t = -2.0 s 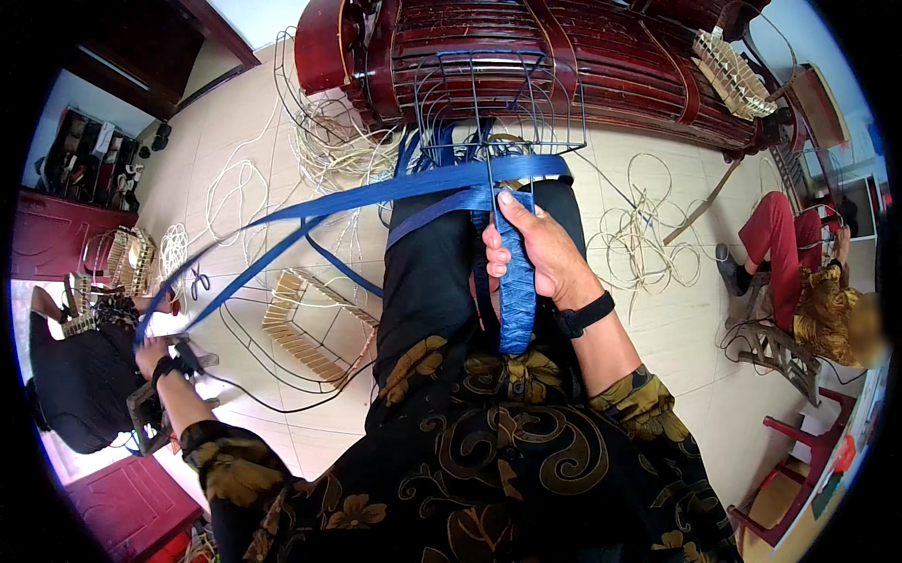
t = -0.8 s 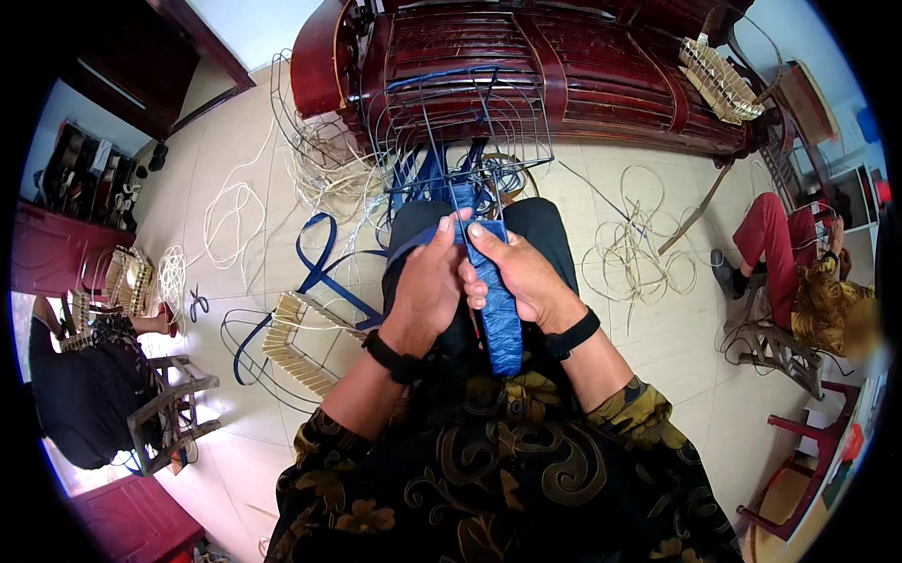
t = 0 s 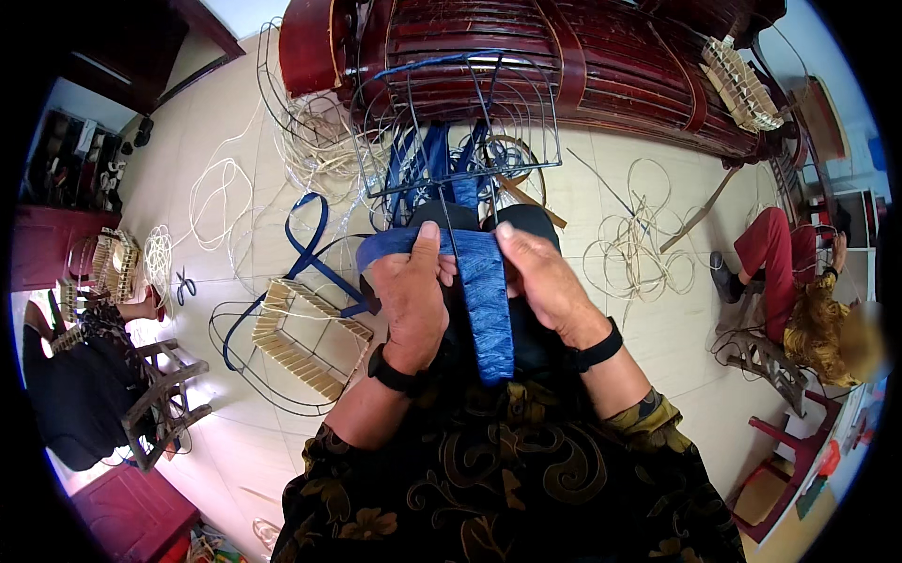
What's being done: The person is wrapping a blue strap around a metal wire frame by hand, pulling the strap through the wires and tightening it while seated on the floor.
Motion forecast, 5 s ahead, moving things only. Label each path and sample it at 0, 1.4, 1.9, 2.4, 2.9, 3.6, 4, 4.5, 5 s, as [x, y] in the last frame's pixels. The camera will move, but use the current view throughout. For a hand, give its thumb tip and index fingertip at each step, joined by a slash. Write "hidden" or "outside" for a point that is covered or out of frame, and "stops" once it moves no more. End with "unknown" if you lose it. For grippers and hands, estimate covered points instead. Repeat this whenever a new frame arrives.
metal wire basket frame: [465, 169] [453, 180] [443, 172] [441, 171] [446, 163] [453, 160] [461, 160] [477, 157] [463, 146]
long blue strap: [451, 242] [437, 253] [432, 245] [392, 241] [390, 213] [427, 197] [444, 210] [452, 184] [434, 199]
left hand: [428, 221]/[445, 256] [419, 237]/[437, 263] [412, 234]/[431, 266] [410, 227]/[421, 256] [421, 206]/[422, 212] [434, 199]/[427, 171] [454, 214]/[471, 210] [465, 215]/[486, 213] [449, 228]/[460, 217]
right hand: [498, 224]/[479, 252] [477, 259]/[497, 282] [436, 286]/[429, 278] [436, 282]/[434, 281] [434, 243]/[458, 190] [470, 214]/[483, 215] [482, 214]/[495, 212] [484, 198]/[512, 208] [457, 203]/[452, 182]

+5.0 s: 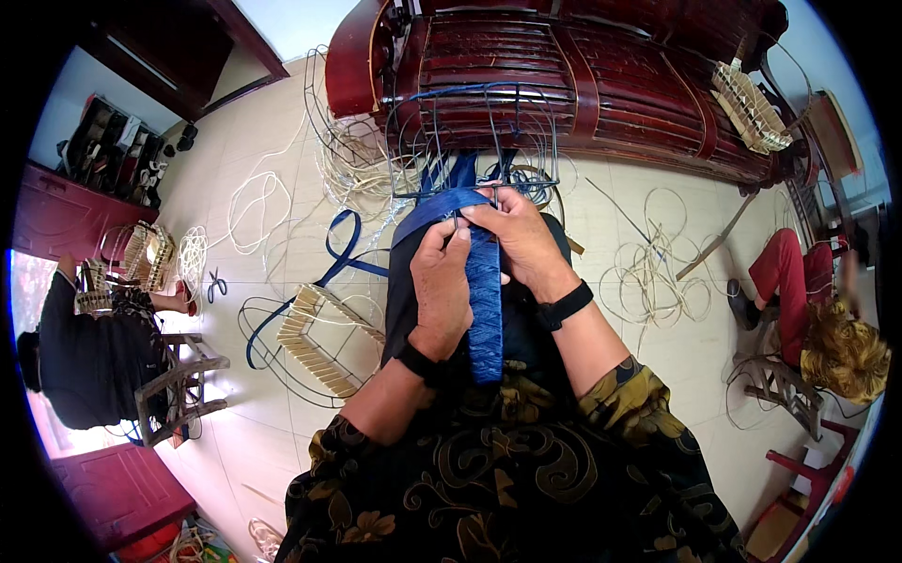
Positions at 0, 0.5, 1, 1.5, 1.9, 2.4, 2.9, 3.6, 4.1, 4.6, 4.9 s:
metal wire basket frame: [476, 162] [480, 190] [484, 193] [450, 191] [501, 192] [450, 189] [494, 189] [470, 182] [478, 185] [508, 193] [528, 204]
long blue strap: [451, 205] [452, 218] [516, 227] [526, 226] [483, 220] [525, 245] [498, 240] [537, 266] [526, 234] [539, 255] [524, 241]
left hand: [462, 230]/[473, 222] [457, 244]/[472, 235] [453, 239]/[469, 240] [436, 231]/[452, 233] [479, 240]/[496, 236] [429, 230]/[447, 228] [471, 236]/[480, 213] [445, 233]/[447, 206] [452, 242]/[459, 213] [483, 242]/[490, 217] [503, 245]/[510, 220]
right hand: [470, 209]/[468, 193] [507, 204]/[470, 216] [743, 285]/[704, 234] [808, 350]/[807, 353] [519, 230]/[518, 205] [799, 381]/[797, 381] [523, 275]/[523, 265] [766, 310]/[772, 300] [611, 278]/[608, 283] [588, 252]/[572, 237] [535, 244]/[536, 262]

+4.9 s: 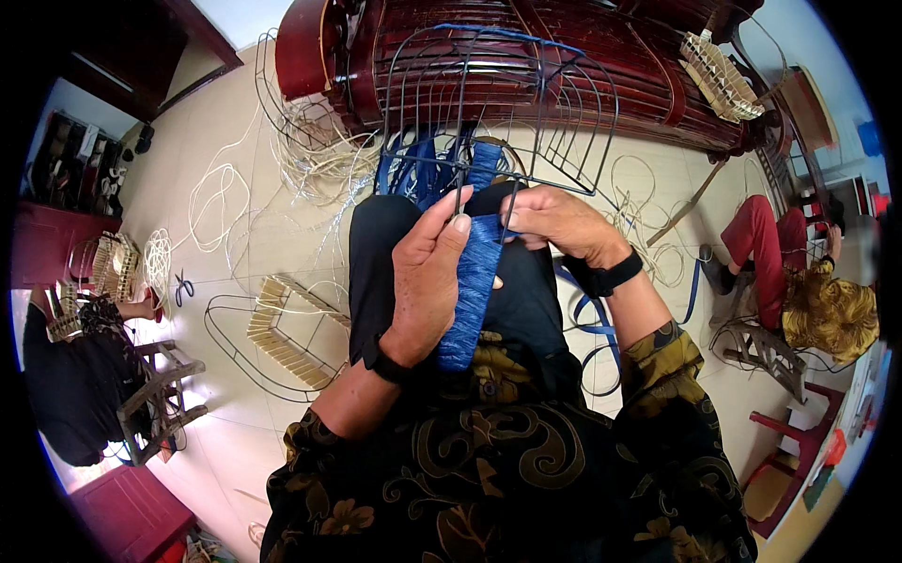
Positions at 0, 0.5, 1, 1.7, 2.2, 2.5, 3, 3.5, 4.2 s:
metal wire basket frame: [490, 172] [539, 172] [561, 178] [569, 175] [569, 169] [568, 168] [504, 159] [478, 167] [525, 174]
long blue strap: [488, 211] [536, 228] [555, 231] [561, 231] [564, 220] [563, 222] [522, 193] [493, 212] [534, 250]
left hand: [465, 217]/[471, 190] [511, 214]/[519, 193] [523, 206]/[556, 217] [534, 182]/[572, 221] [563, 174]/[587, 204] [560, 175]/[585, 206] [507, 155]/[532, 167] [467, 176]/[503, 185] [513, 210]/[538, 224]
right hand: [500, 214]/[502, 234] [556, 232]/[554, 238] [574, 234]/[573, 243] [584, 233]/[582, 244] [586, 221]/[587, 235] [585, 224]/[587, 240] [540, 189]/[547, 203] [516, 213]/[519, 220] [554, 253]/[558, 258]

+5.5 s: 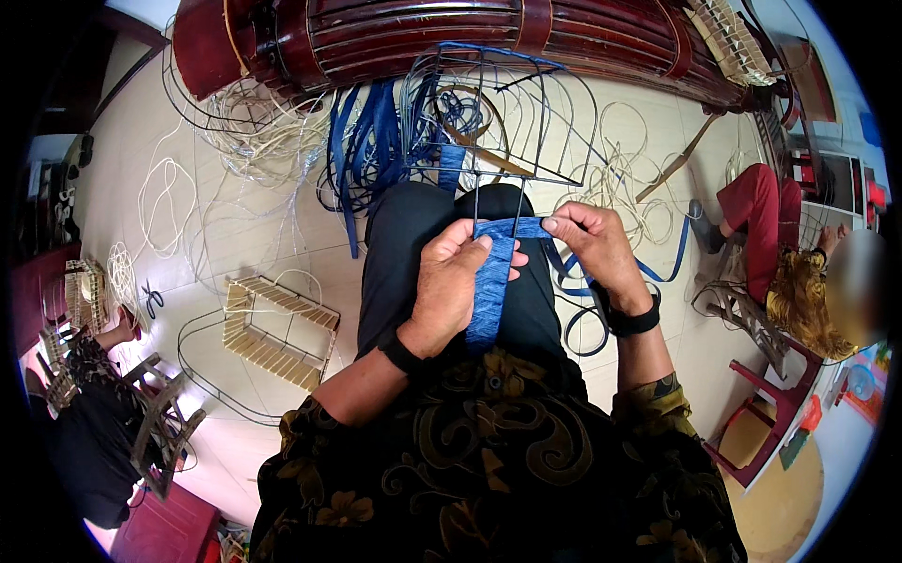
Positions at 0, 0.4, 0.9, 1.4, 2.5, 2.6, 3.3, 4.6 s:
metal wire basket frame: [496, 173] [505, 176] [519, 178] [524, 174] [529, 163] [528, 164] [466, 159] [464, 184]
long blue strap: [513, 228] [523, 227] [532, 229] [528, 205] [526, 195] [525, 194] [476, 180] [394, 200]
left hand: [487, 235]/[503, 226] [501, 235]/[515, 236] [506, 225]/[518, 215] [517, 222]/[535, 217] [502, 198]/[503, 179] [499, 196]/[498, 178] [429, 194]/[436, 188] [129, 280]/[128, 273]
right hand: [546, 220]/[549, 232] [554, 221]/[566, 230] [557, 219]/[574, 243] [538, 198]/[532, 219] [551, 194]/[543, 187] [560, 191]/[555, 176] [469, 238]/[456, 232] [475, 246]/[445, 257]

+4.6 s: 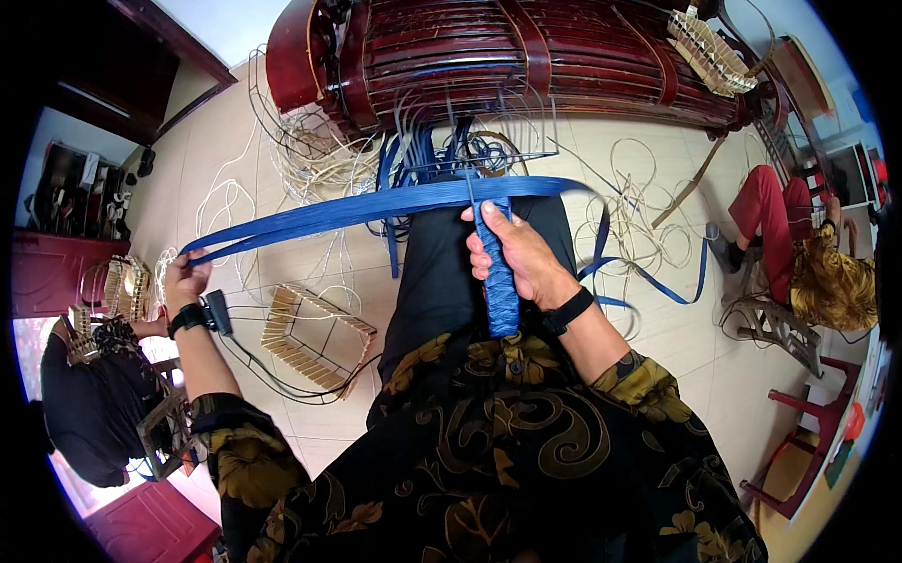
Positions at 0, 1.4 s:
metal wire basket frame: [476, 159] [457, 153]
long blue strap: [430, 197] [448, 204]
left hand: [188, 253]/[188, 247] [396, 227]/[403, 209]

